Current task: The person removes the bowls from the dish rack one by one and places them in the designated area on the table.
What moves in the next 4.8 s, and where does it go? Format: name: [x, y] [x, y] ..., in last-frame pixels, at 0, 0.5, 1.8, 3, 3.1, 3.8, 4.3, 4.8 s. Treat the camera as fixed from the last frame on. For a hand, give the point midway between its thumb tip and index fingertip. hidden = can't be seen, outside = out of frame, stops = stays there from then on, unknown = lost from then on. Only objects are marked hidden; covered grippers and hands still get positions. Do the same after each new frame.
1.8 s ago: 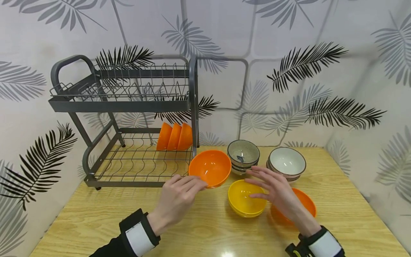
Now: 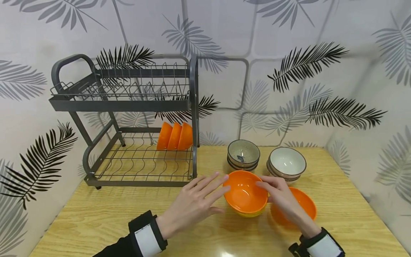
orange plastic bowl: [245, 191] [267, 190] [297, 199] [296, 205] stops
left hand: [226, 194] [220, 189] [215, 186] [213, 186] [212, 184] [191, 160] [175, 146] [170, 141]
right hand: [251, 175] [270, 175] [301, 184] [301, 188] [300, 188] [298, 187] [297, 184] [295, 183]

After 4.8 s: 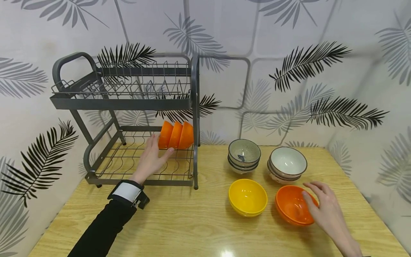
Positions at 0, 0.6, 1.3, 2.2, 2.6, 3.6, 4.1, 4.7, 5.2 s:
orange plastic bowl: [165, 135] [165, 134] [166, 134] [161, 132] [156, 131] [166, 136] [179, 143] [207, 162] [220, 174]
left hand: [170, 140] [168, 135] [168, 136] [160, 135] [156, 134] [165, 148] [177, 157] [201, 176] [212, 186]
right hand: [296, 183] [295, 184] [296, 184] [295, 184] [295, 184] [291, 178] [278, 173] [249, 161] [233, 155]

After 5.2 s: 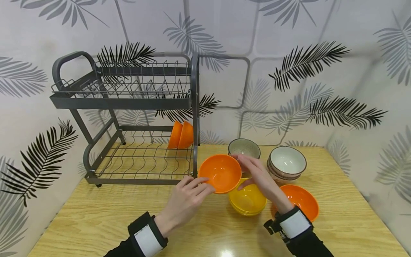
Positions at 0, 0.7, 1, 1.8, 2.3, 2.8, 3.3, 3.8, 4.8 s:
orange plastic bowl: [220, 173] [232, 179] [245, 183] [284, 187] [297, 192] [297, 196] stops
left hand: [212, 185] [219, 184] [215, 180] [200, 168] [187, 155] [178, 145] [177, 139] [178, 135] [176, 136]
right hand: [233, 154] [236, 161] [249, 164] [290, 171] [305, 177] [304, 180] stops

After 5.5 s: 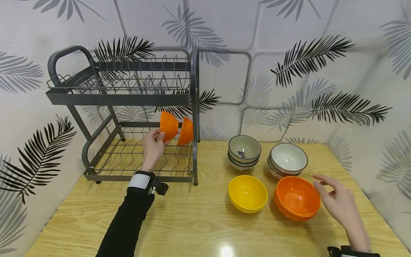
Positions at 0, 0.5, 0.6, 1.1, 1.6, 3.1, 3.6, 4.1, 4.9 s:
orange plastic bowl: [169, 126] [167, 129] [167, 131] [174, 137] [183, 139] [217, 150] [241, 171] [249, 175] [296, 175]
left hand: [170, 132] [168, 137] [168, 139] [174, 147] [182, 150] [214, 167] [229, 184] [237, 185] [212, 163]
right hand: [306, 174] [295, 165] [292, 163] [263, 158] [250, 157] [256, 151] [248, 158] [252, 162] [298, 165]

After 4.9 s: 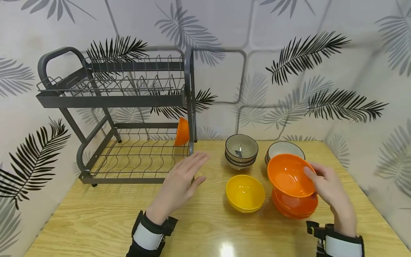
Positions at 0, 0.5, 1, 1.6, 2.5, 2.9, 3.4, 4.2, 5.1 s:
orange plastic bowl: [292, 175] [302, 186] [300, 189] [298, 193] [302, 193] stops
orange plastic bowl: [182, 132] [182, 132] [182, 132] [182, 132] [182, 132] [182, 132] [182, 132] [184, 131] [179, 123]
left hand: [208, 164] [201, 160] [199, 159] [197, 158] [192, 158] [183, 155] [177, 152] [182, 133] [177, 127]
right hand: [295, 164] [307, 172] [304, 174] [302, 176] [296, 168] [279, 157] [253, 157] [242, 161] [245, 160]

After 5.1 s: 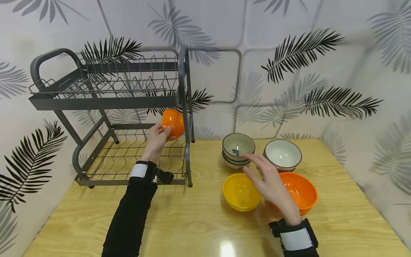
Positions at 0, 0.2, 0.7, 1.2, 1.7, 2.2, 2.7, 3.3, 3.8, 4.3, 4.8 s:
orange plastic bowl: [173, 124] [165, 122] [175, 139] [184, 145] [213, 163] [217, 164] [221, 165] [240, 164] [272, 165] [289, 179] [291, 185]
left hand: [174, 127] [167, 126] [175, 146] [188, 155] [211, 176] [212, 179] [216, 180] [214, 169] [213, 170] [210, 170] [208, 169]
right hand: [241, 159] [240, 158] [237, 158] [234, 159] [225, 168] [226, 178] [230, 180] [248, 181] [275, 183] [291, 191] [292, 196]

